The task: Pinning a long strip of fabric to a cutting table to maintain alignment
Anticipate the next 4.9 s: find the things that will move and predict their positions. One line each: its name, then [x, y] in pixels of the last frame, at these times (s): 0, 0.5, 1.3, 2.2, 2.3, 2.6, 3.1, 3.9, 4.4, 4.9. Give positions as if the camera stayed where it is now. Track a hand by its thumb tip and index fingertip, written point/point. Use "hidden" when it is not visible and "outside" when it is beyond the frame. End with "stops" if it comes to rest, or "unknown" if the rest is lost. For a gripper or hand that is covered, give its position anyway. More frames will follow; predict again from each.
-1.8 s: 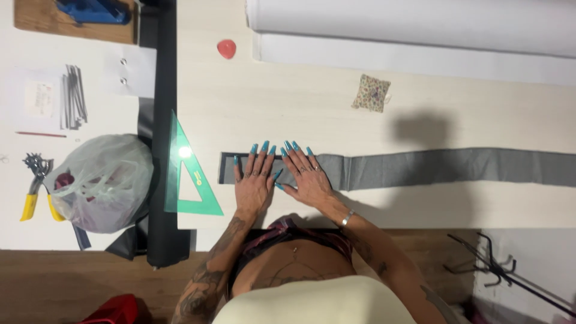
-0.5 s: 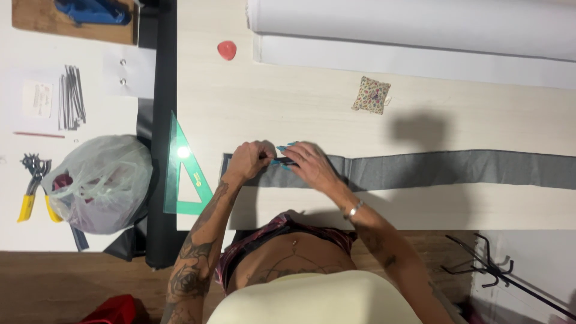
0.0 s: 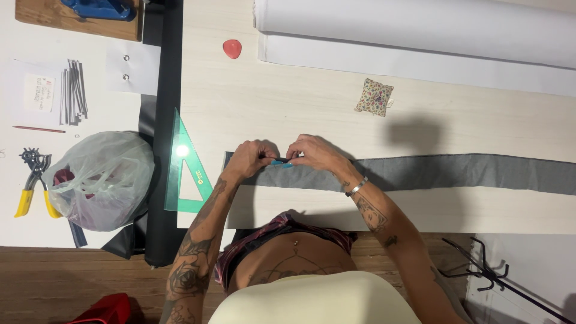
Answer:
long grey fabric strip: [409, 172] [408, 171] [405, 172] [406, 171] [406, 173] [408, 172] [430, 167] [429, 166] [428, 168] [417, 170]
right hand: [291, 164]/[293, 160] [290, 161]/[292, 160] [284, 163]/[287, 160] [285, 161]/[287, 159] [285, 161]/[287, 159] [285, 162]/[287, 160] [387, 106]/[389, 105] [372, 90]/[380, 86] [383, 91]/[379, 89] [388, 98]/[381, 90]

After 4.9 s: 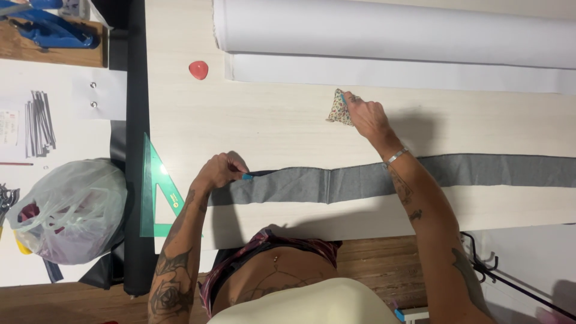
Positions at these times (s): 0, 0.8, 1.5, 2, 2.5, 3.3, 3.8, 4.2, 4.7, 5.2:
long grey fabric strip: [389, 177] [387, 177] [383, 178] [383, 178] [384, 178] [384, 178] [382, 177] [371, 178] [371, 179] [368, 182]
floral square pincushion: [343, 108] [376, 94] stops
left hand: [249, 177]/[248, 173] [247, 177]/[247, 171] [246, 179]/[246, 173] [244, 182]/[244, 176] [245, 189]/[244, 180] [256, 193]/[257, 187] [234, 189]/[235, 179] [230, 176]/[218, 152] [234, 183]/[236, 166] [240, 185]/[244, 171]
right hand: [357, 108]/[349, 100] [262, 173]/[263, 170] [256, 180]/[260, 180] [253, 182]/[257, 181] [260, 180]/[259, 181] [260, 186]/[262, 188] [286, 184]/[291, 172] [297, 176]/[305, 164] [287, 178]/[289, 165] [285, 179]/[281, 169]

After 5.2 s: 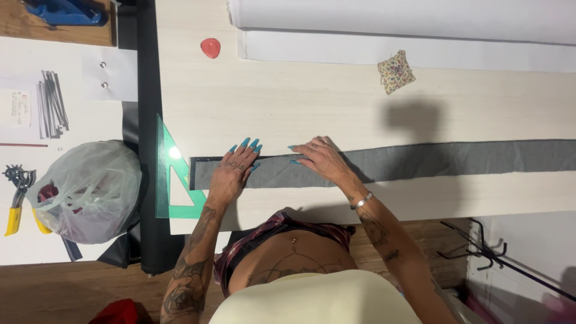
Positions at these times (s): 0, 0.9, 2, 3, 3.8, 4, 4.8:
left hand: [253, 167]/[257, 152] [249, 170]/[263, 160] [286, 177]/[288, 157] [285, 177]/[289, 158] [261, 172]/[260, 155] [270, 164]/[268, 145] [279, 167]/[276, 160]
right hand: [298, 161]/[295, 151] [301, 166]/[298, 161] [307, 165]/[298, 160] [285, 174]/[285, 154] [284, 188]/[288, 158] stops

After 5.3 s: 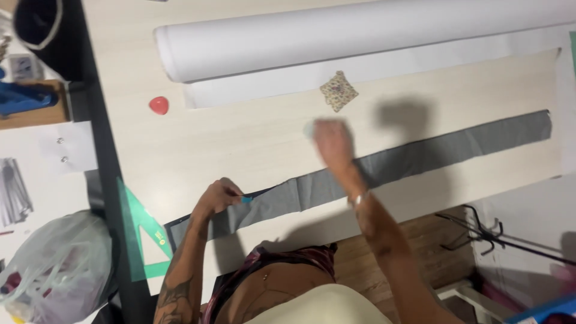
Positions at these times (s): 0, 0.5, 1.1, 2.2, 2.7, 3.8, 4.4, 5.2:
long grey fabric strip: [367, 172] [365, 171] [363, 168] [365, 170] [349, 175] [350, 177] [356, 176] [358, 180]
floral square pincushion: [338, 92] [338, 90] [333, 92] [318, 109] stops
left hand: [244, 203]/[242, 197] [246, 201]/[243, 197] [247, 200]/[245, 197] [244, 201]/[244, 196] [244, 201]/[242, 195] [247, 207]/[247, 198] [256, 211]/[256, 204] [232, 215]/[232, 205]
right hand: [316, 134]/[316, 128] [350, 87]/[358, 87] [347, 89]/[350, 93] [355, 112]/[358, 107] [254, 196]/[257, 196] [253, 200]/[258, 203] [260, 200]/[265, 206] [299, 202]/[308, 198]

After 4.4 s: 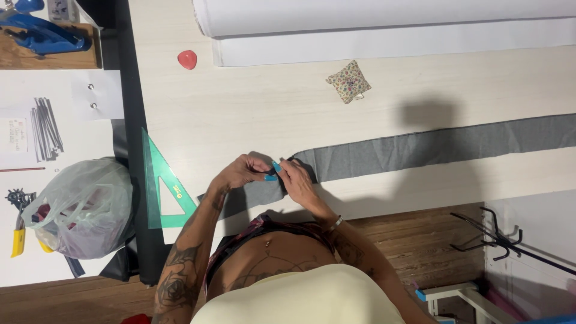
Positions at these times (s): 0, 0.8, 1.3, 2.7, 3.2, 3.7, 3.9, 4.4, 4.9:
long grey fabric strip: [380, 155] [381, 160] [381, 160] [380, 159] [384, 159] [387, 160] [387, 162] [395, 160] [404, 162]
left hand: [273, 178]/[274, 172] [249, 180]/[250, 170] [211, 170]/[208, 163] [193, 158]/[180, 140] [253, 183]/[260, 169] [253, 183]/[261, 169] [256, 183]/[262, 168] [258, 186]/[261, 167] [259, 181]/[261, 161]
right hand: [279, 168]/[282, 175] [316, 176]/[326, 173] [326, 169]/[336, 167] [299, 156]/[294, 133] [284, 174]/[276, 153] [282, 170]/[274, 150] [281, 176]/[274, 154] [374, 156]/[383, 156] outside

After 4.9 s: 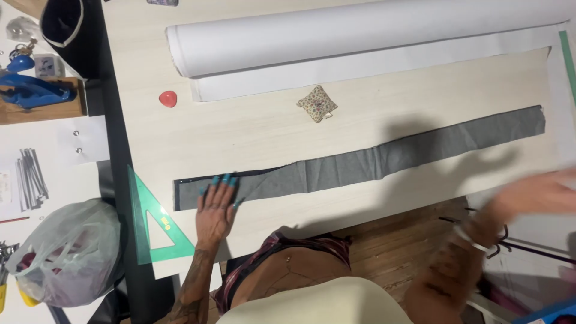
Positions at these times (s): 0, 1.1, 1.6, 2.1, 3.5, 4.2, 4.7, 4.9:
long grey fabric strip: [364, 165] [397, 161] [376, 171] [358, 183] [364, 173] [363, 173] [366, 170] [368, 169]
floral square pincushion: [317, 103] [332, 128] [320, 136] [358, 144] [308, 148] stops
left hand: [236, 201]/[235, 181] [225, 192]/[193, 196] [182, 207]/[162, 209] [176, 210]/[157, 199] [216, 229]/[208, 211] [258, 204]/[249, 184] [264, 202]/[256, 189] [265, 203]/[259, 194]
right hand: [560, 176]/outside [336, 137]/[338, 120] [326, 147]/[332, 132] [352, 155]/[362, 145] [307, 155]/[319, 134] [275, 196]/[269, 181] [288, 190]/[285, 185] [292, 196]/[290, 189]

